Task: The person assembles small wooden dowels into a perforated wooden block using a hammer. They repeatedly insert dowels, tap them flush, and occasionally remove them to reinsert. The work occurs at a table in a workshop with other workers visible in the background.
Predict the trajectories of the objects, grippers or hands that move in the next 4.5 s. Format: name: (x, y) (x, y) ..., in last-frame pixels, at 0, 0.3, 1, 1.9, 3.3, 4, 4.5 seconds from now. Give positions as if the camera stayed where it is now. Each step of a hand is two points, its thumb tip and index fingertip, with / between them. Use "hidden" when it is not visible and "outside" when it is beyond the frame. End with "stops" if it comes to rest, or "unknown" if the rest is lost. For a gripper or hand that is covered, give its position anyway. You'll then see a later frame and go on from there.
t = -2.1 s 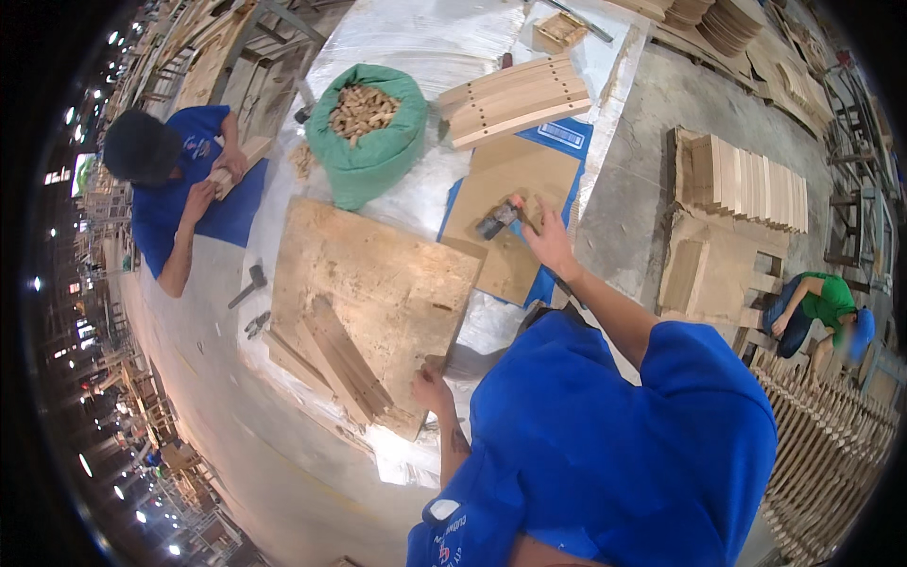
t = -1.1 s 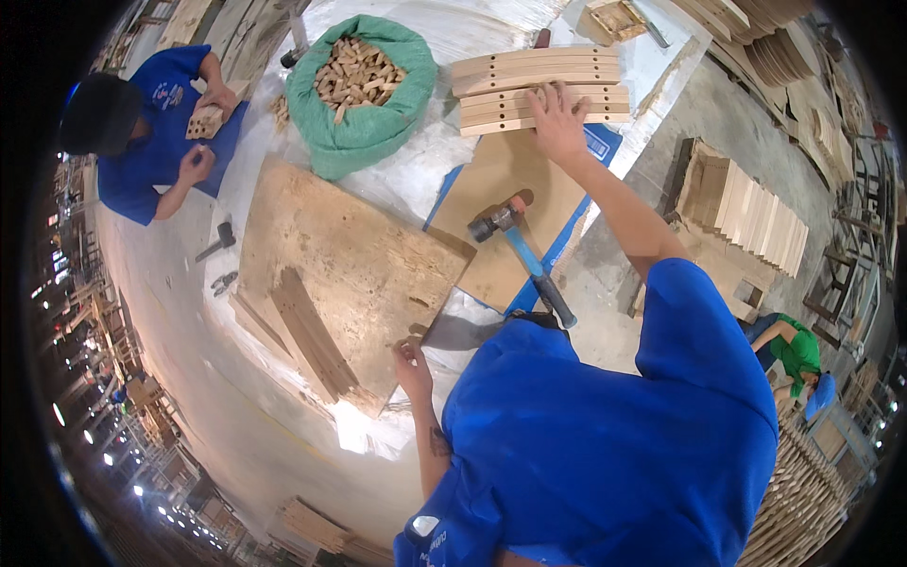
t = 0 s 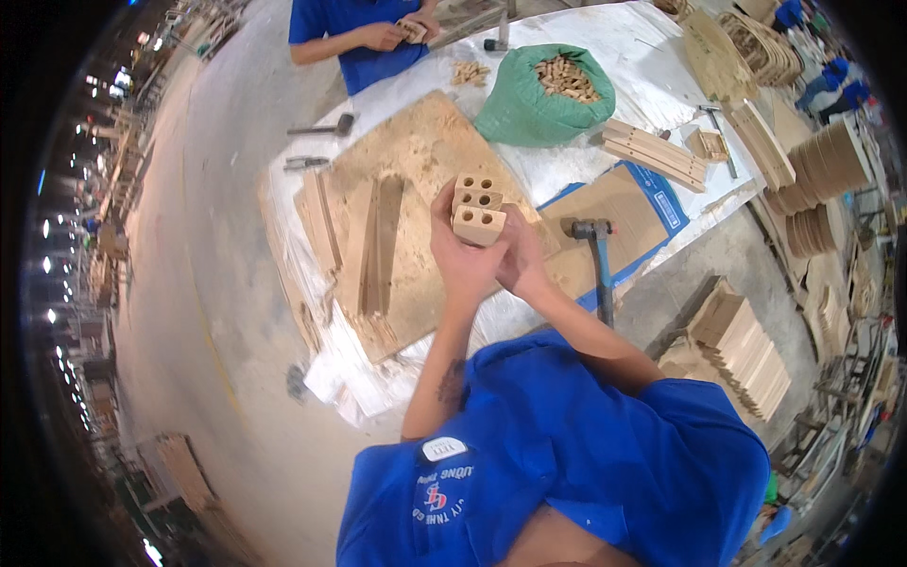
bundle of three drilled wooden slats: (480, 217) (448, 247) (444, 251) (443, 263) (457, 260) stops
left hand: (506, 219)/(450, 181) (466, 237)/(426, 220) (463, 256)/(433, 227) (471, 279)/(442, 237) (294, 311)/(326, 231) (354, 262)/(363, 245) (398, 265)/(405, 267)
right hand: (472, 239)/(484, 205) (451, 262)/(460, 236) (450, 282)/(449, 228) (454, 289)/(439, 251) (455, 285)/(445, 249) (461, 283)/(452, 251) (458, 285)/(445, 248)

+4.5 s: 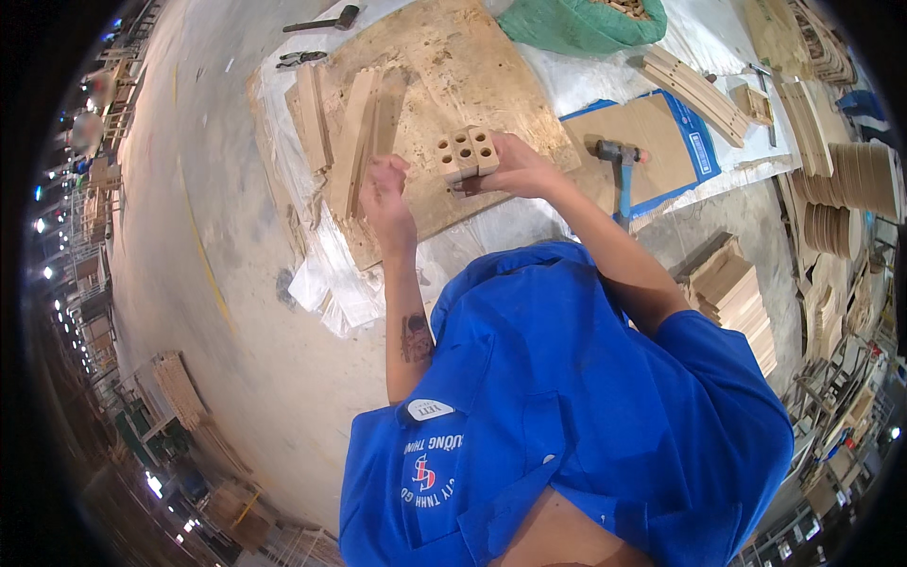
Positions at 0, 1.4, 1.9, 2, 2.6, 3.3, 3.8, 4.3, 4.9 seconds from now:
bundle of three drilled wooden slats: (469, 160) (453, 173) (451, 172) (451, 172) (449, 172) (450, 174) (443, 182) (428, 180) (415, 174)
left hand: (395, 160)/(404, 163) (452, 176)/(418, 142) (448, 175)/(412, 142) (448, 175)/(413, 143) (446, 175)/(411, 141) (441, 179)/(406, 146) (406, 198)/(387, 171) (382, 200)/(356, 178) (387, 186)/(361, 163)
right hand: (465, 190)/(454, 146) (585, 80)/(563, 57) (581, 83)/(553, 68) (580, 81)/(550, 64) (629, 90)/(539, 54) (611, 83)/(534, 74) (610, 6)/(601, 11) (586, 8)/(595, 3) outside

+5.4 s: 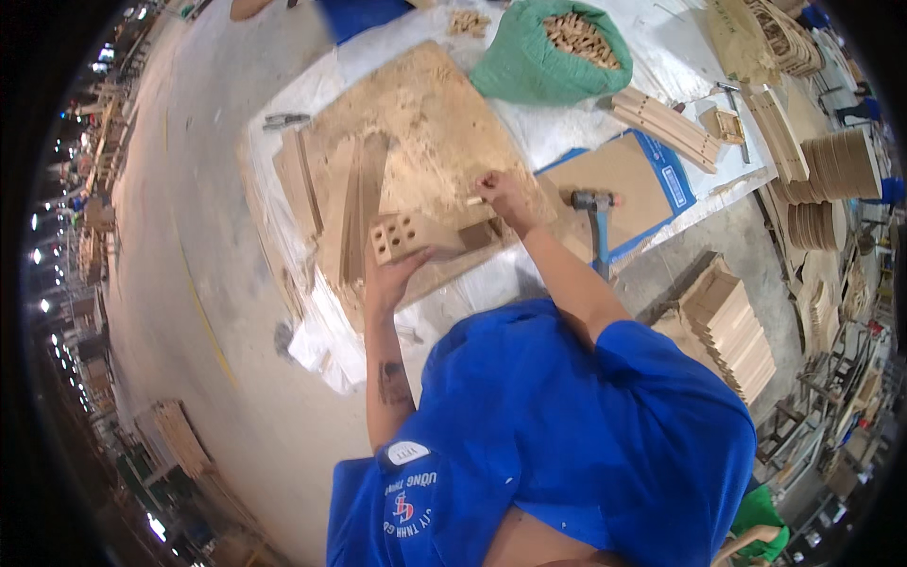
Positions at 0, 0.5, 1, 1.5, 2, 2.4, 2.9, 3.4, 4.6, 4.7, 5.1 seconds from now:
small wooden dowel: (475, 200) (467, 157) (418, 213) (410, 227) (411, 225) hidden hidden hidden hidden hidden hidden
small wooden dowel: hidden hidden hidden hidden hidden hidden hidden hidden (424, 221) (418, 228) (416, 238)
right hand: (471, 183)/(474, 183) (468, 153)/(472, 155) (432, 217)/(424, 202) (423, 225)/(416, 212) (415, 221)/(421, 208) (404, 231)/(410, 215) (452, 134)/(453, 110) (471, 192)/(468, 177) (435, 228)/(433, 207) (431, 235)/(425, 215) (432, 232)/(418, 222)

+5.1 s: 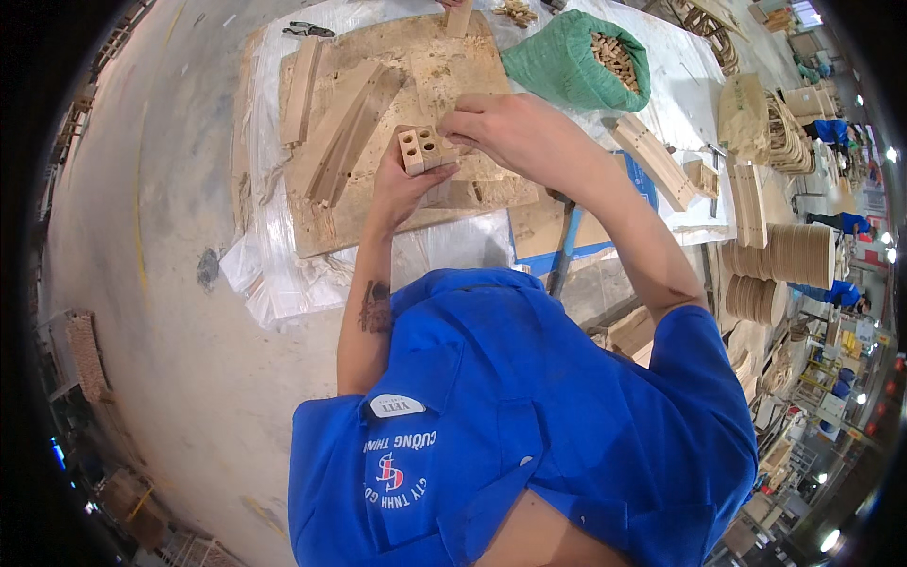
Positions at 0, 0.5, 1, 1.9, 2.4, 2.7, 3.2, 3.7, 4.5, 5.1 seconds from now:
bundle of three drilled wooden slats: (432, 156) (436, 150) (434, 153) (419, 164) (407, 170) (412, 170) (412, 166) (413, 167) (411, 160) (399, 165)
left hand: (454, 167)/(431, 133) (456, 167)/(434, 134) (460, 171)/(436, 138) (426, 164)/(425, 146) (394, 148)/(385, 132) (399, 152)/(389, 134) (426, 175)/(411, 144) (432, 173)/(419, 142) (383, 118)/(376, 102) (397, 159)/(378, 130)
right hand: (469, 141)/(457, 128) (464, 123)/(447, 121) (469, 123)/(446, 124) (439, 126)/(436, 117) (394, 119)/(388, 113) (396, 120)/(397, 113) (445, 140)/(436, 134) (448, 142)/(435, 131) (390, 159)/(388, 105) (556, 226)/(580, 222)

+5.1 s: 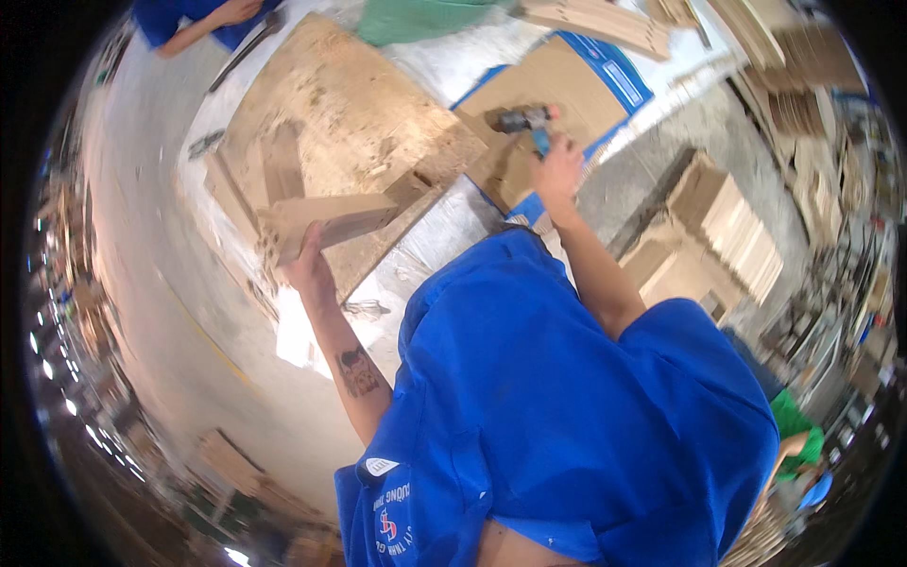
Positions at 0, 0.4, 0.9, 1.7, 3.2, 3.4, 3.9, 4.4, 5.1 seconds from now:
hammer with blue and black handle: (543, 147) (532, 140) (313, 208) (273, 202) (471, 109) (513, 101) (517, 120) stops
bundle of three drilled wooden slats: (323, 224) (323, 210) (333, 203) (338, 193) (335, 200) (322, 209) (313, 219) (315, 218) (349, 204)
small wooden dowel: hidden (325, 191) (340, 177) (336, 165) (332, 170) (322, 183) hidden hidden hidden
left hand: (314, 225)/(287, 209) (340, 204)/(311, 189) (353, 190)/(317, 192) (360, 181)/(311, 192) (354, 187)/(311, 195) (339, 192)/(304, 198) (330, 195)/(293, 205) (346, 202)/(303, 193) (369, 210)/(343, 192)
right hand: (530, 154)/(554, 135) (524, 137)/(529, 135) (341, 212)/(370, 197) (283, 228)/(322, 177) (462, 120)/(478, 92) (518, 114)/(524, 92) (465, 146)/(460, 124) (327, 260)/(269, 197) (534, 195)/(532, 178)

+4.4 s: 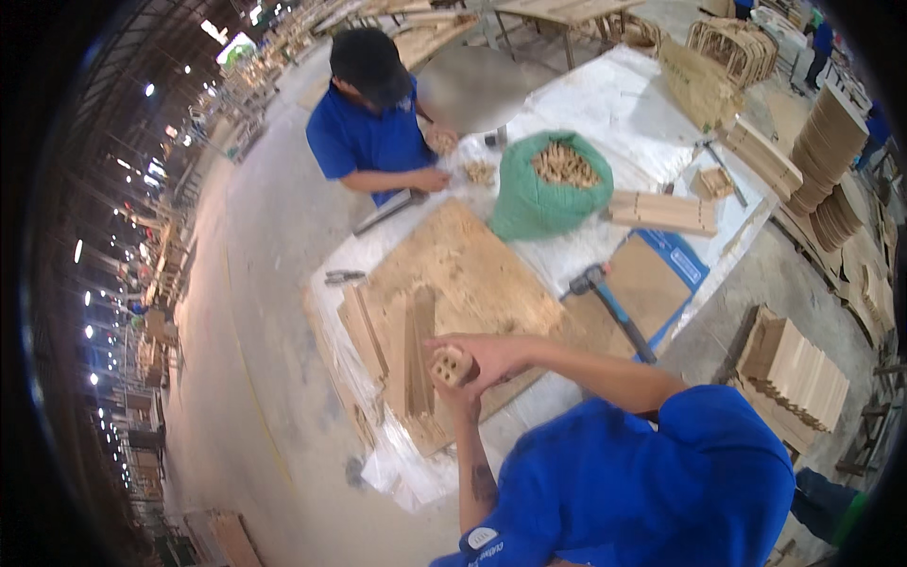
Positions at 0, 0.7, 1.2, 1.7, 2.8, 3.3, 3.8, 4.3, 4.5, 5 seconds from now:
bundle of three drilled wooden slats: (456, 367) (475, 366) (471, 374) (462, 379) (467, 377) (465, 374) (472, 372) (456, 372) (453, 383) (448, 378)
left hand: (480, 361)/(442, 348) (491, 373)/(471, 356) (492, 377)/(467, 360) (485, 377)/(457, 366) (487, 376)/(461, 366) (487, 373)/(459, 360) (488, 376)/(461, 356) (485, 387)/(466, 367) (459, 403)/(442, 382) (444, 379)/(440, 365)
right hand: (467, 395)/(428, 341) (618, 368)/(616, 355) (646, 428)/(649, 432) (637, 413)/(640, 416) (632, 410)/(635, 412) (641, 405)/(644, 407) (659, 403)/(656, 395) (460, 403)/(431, 363) (460, 403)/(439, 373) (445, 404)/(430, 369)

